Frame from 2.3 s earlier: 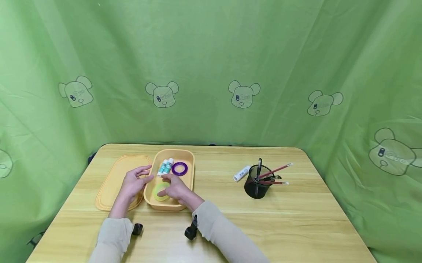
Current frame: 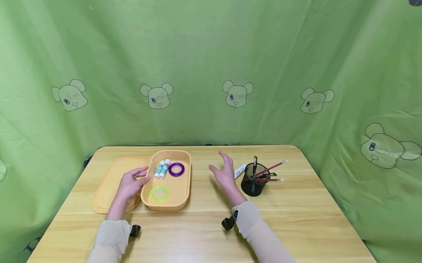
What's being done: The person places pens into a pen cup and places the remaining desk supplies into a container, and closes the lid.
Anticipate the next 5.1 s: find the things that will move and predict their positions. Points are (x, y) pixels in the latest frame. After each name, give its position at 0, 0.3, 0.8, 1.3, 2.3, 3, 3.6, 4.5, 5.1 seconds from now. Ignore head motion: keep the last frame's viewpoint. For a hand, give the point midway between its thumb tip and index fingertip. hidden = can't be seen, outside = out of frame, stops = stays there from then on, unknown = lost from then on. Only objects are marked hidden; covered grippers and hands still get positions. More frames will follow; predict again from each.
white glue stick: (239, 172) (239, 172) (234, 171) (230, 170) (227, 169) (222, 167) (213, 166) (200, 169) (187, 169)
right hand: (225, 158) (233, 160) (237, 164) (237, 166) (234, 167) (230, 165) (222, 164) (211, 161) (199, 162)

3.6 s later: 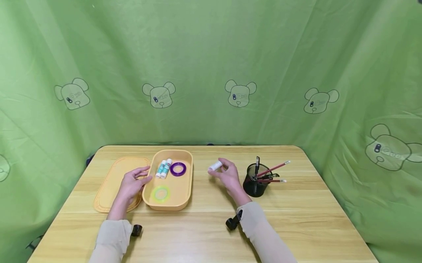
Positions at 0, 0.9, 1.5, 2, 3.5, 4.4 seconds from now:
white glue stick: (216, 167) (202, 169) (190, 169) (182, 173) (171, 184) (170, 185)
right hand: (224, 164) (213, 161) (201, 162) (193, 164) (182, 176) (183, 177)

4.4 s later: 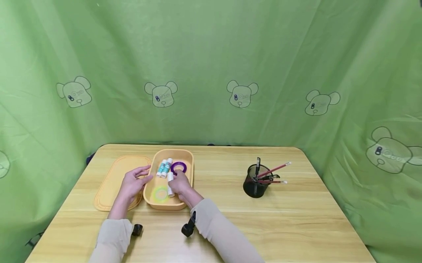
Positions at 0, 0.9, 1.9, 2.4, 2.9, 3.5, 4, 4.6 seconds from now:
left hand: (163, 170) (163, 170) (163, 170) (163, 170) (163, 171) (163, 171) (163, 171) (147, 164)
right hand: (184, 177) (184, 177) (183, 174) (184, 166) (202, 160) (203, 166) stops

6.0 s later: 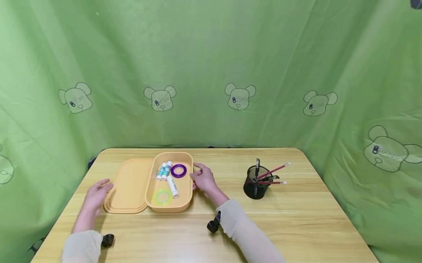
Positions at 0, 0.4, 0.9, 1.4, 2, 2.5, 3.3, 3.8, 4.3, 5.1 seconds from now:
orange container lid: (130, 185) (129, 182) (131, 177) (132, 177) (134, 171) (139, 168) (150, 168) (156, 168) (158, 170) (157, 175)
left hand: (122, 179) (121, 177) (123, 179) (125, 180) (128, 175) (137, 173) (158, 177) (169, 181) (175, 185) (181, 190)

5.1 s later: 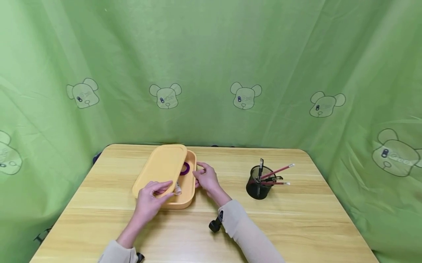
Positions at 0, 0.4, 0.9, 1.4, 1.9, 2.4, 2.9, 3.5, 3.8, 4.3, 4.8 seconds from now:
orange container lid: (160, 172) (161, 173) (162, 174) (161, 174) (162, 174) (162, 174) (162, 174) (162, 174) (162, 174) (169, 173) (172, 175)
left hand: (184, 188) (187, 190) (189, 192) (189, 192) (187, 190) (172, 174) (148, 165) (150, 169) (152, 171) (158, 173) (162, 174)
right hand: (205, 166) (205, 166) (205, 166) (205, 166) (205, 166) (206, 165) (202, 164) (193, 172) (193, 174) (199, 172) (202, 173)

